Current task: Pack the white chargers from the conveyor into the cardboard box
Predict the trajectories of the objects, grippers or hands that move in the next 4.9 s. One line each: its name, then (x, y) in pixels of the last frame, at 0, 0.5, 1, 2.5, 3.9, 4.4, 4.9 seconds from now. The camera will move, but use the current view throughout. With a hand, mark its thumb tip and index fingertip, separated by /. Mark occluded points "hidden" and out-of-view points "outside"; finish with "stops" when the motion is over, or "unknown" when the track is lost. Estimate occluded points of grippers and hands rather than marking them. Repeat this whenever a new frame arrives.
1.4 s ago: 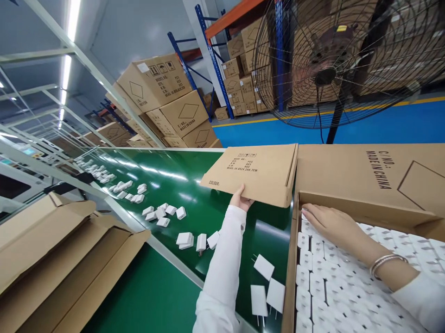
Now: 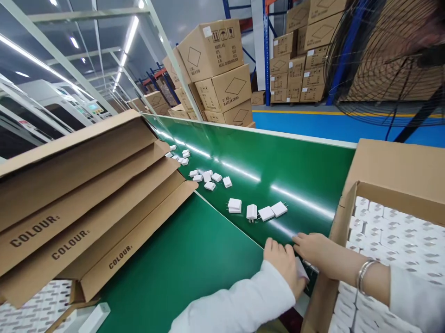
bunch of white chargers: (308, 243) (304, 240) (405, 248) outside hidden hidden hidden
bunch of white chargers: (301, 270) (287, 228) hidden outside hidden hidden hidden
pair of white chargers: (235, 205) (235, 205) (235, 205) (235, 205) (279, 230) (262, 225) (291, 245)
pair of white chargers: hidden hidden hidden (290, 227) (311, 250) (281, 244) (351, 242)
left hand: (311, 282)/(289, 258) (283, 237)/(284, 225) (316, 221)/(310, 211) outside (291, 239)/(285, 212) (259, 236)/(268, 214) (278, 252)/(287, 239)
right hand: (318, 260)/(302, 257) (310, 244)/(304, 237) (403, 231)/(379, 231) outside (316, 252)/(302, 241) (292, 247)/(282, 238) (338, 238)/(332, 237)

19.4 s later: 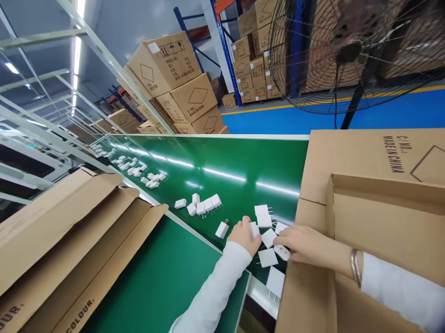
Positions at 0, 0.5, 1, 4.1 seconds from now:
pair of white chargers: (254, 230) (257, 239) (253, 226) hidden
pair of white chargers: (282, 250) (278, 229) (324, 250) hidden
pair of white chargers: (275, 281) (275, 281) (275, 281) (263, 268)
left hand: (256, 236)/(250, 225) (248, 243)/(261, 236) (252, 235)/(258, 225) (249, 258)/(253, 235)
right hand: (294, 253)/(285, 253) (280, 230)/(280, 226) (312, 241)/(325, 253) (265, 283)/(267, 287)

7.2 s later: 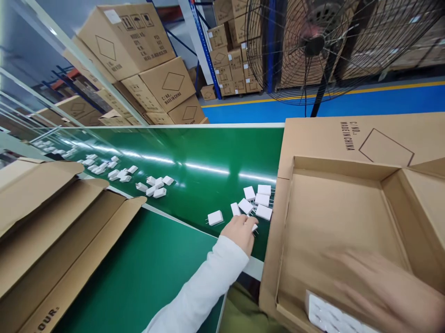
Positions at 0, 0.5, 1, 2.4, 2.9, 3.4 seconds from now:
pair of white chargers: (253, 226) (241, 226) hidden (271, 279) hidden hidden
pair of white chargers: (264, 208) (260, 202) (261, 198) hidden hidden hidden
left hand: (250, 237)/(264, 230) (243, 236)/(247, 224) unknown

